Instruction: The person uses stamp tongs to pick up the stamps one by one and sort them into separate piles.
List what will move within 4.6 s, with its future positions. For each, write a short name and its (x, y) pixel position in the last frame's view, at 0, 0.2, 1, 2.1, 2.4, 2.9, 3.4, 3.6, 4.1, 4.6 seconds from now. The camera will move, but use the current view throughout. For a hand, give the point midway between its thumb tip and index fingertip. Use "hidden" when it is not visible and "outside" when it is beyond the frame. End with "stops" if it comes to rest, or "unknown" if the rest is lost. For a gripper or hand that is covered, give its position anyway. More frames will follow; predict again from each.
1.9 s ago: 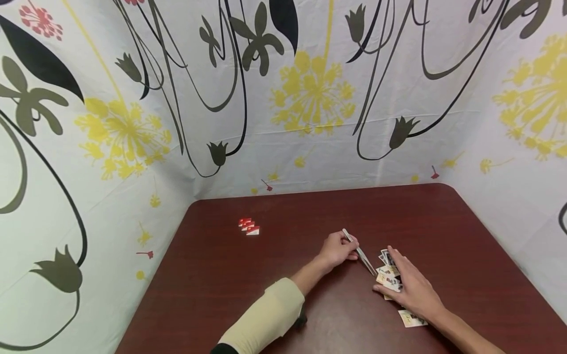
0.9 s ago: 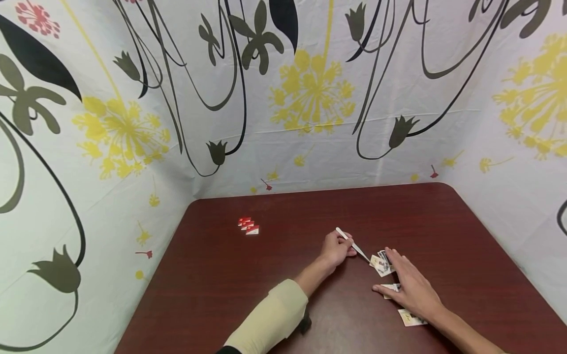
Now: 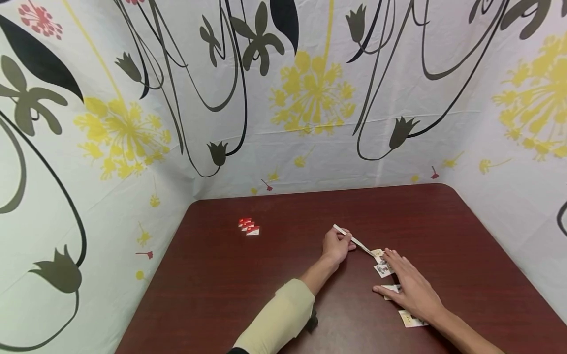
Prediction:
metal stamp tongs: (353, 240) (354, 240) (351, 238) (283, 229) (253, 235) (221, 247) (210, 244) (210, 243) (212, 238) (252, 224)
cream and yellow stamp: (379, 258) (379, 257) (378, 255) (307, 245) (275, 250) (239, 266) (226, 265) stops
left hand: (356, 234) (356, 234) (353, 232) (286, 224) (256, 230) (224, 240) (215, 239) (214, 238) (215, 231) (253, 220)

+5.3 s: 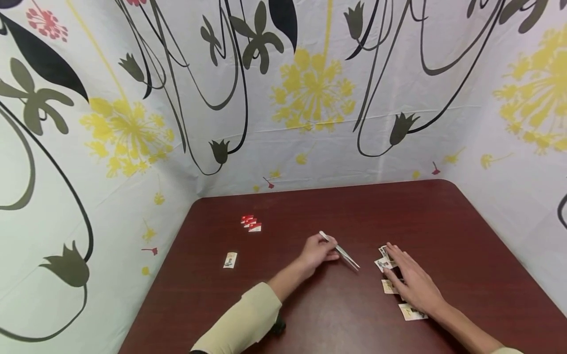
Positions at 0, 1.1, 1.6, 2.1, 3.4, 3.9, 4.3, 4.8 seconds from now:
metal stamp tongs: (339, 250) (363, 264) (356, 252) (356, 247) (352, 246) (317, 234) (272, 231) (224, 246)
cream and yellow stamp: (391, 286) (391, 285) (385, 277) (382, 271) (379, 267) (343, 250) (298, 244) (249, 257)
left hand: (342, 243) (368, 258) (359, 246) (359, 242) (354, 240) (318, 228) (274, 227) (227, 242)

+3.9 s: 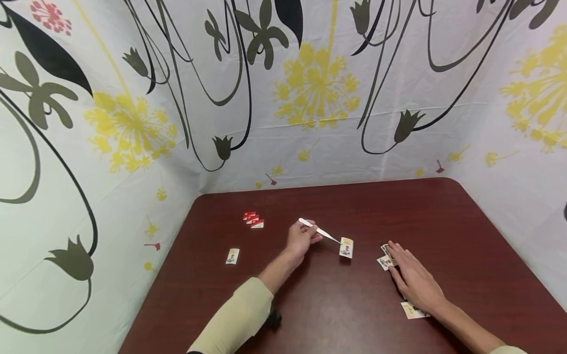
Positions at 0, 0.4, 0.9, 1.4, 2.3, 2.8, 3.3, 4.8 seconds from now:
metal stamp tongs: (320, 231) (275, 228) (227, 242) (213, 247) (211, 249) (210, 248) (211, 235) (378, 281)
cream and yellow stamp: (346, 248) (301, 241) (252, 254) (238, 262) stops
left hand: (322, 226) (277, 224) (230, 238) (216, 244) (213, 245) (212, 243) (213, 230) (380, 273)

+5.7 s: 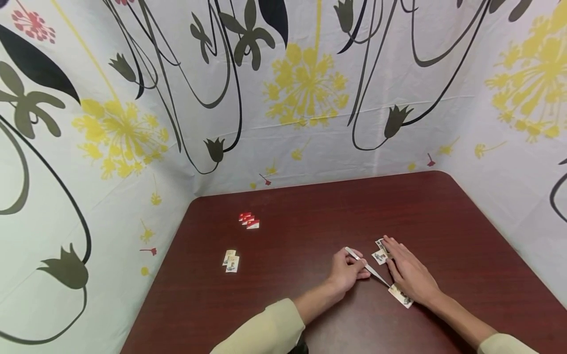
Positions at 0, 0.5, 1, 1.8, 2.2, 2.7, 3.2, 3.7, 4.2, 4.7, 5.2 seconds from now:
metal stamp tongs: (368, 267) (358, 250) (360, 253) (345, 249) (314, 241) (264, 239) (233, 243) (219, 249) (217, 250) (212, 247) (250, 232)
cream and yellow stamp: (400, 296) (387, 275) (387, 275) (373, 267) (341, 257) (289, 253) (255, 257) (238, 269) stops
left hand: (371, 260) (361, 245) (364, 248) (347, 243) (316, 235) (266, 234) (233, 239) (222, 244) (220, 245) (214, 240) (250, 228)

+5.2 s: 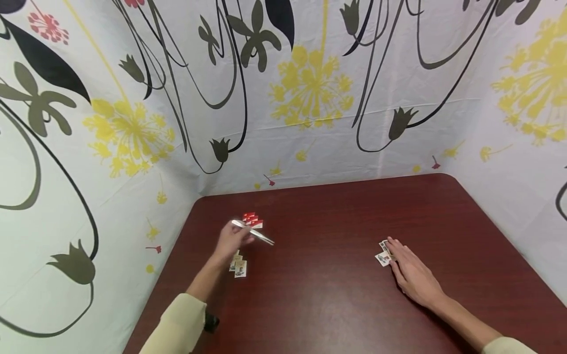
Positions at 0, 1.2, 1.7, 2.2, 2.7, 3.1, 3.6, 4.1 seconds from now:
metal stamp tongs: (253, 232) (357, 244) (357, 244) (357, 247) (362, 256) (357, 248) (359, 248) (362, 254)
cream and yellow stamp: (384, 258) (384, 258) (385, 257) (386, 263) (386, 270) stops
left hand: (254, 227) (359, 239) (359, 239) (361, 241) (367, 249) (359, 241) (360, 240) (366, 246)

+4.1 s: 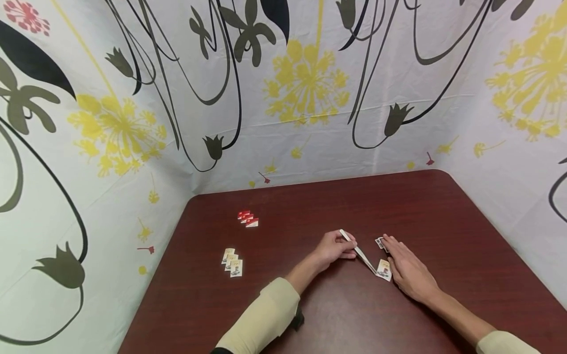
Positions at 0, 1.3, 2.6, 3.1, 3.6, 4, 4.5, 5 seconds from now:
metal stamp tongs: (359, 252) (363, 251) (358, 246) (359, 248) (358, 249) (356, 249) (334, 242) (289, 239)
cream and yellow stamp: (384, 270) (387, 271) (386, 273) (385, 273) (385, 274) (383, 275) (358, 267) (312, 260)
left hand: (362, 244) (365, 243) (360, 239) (361, 242) (362, 244) (361, 244) (336, 235) (291, 232)

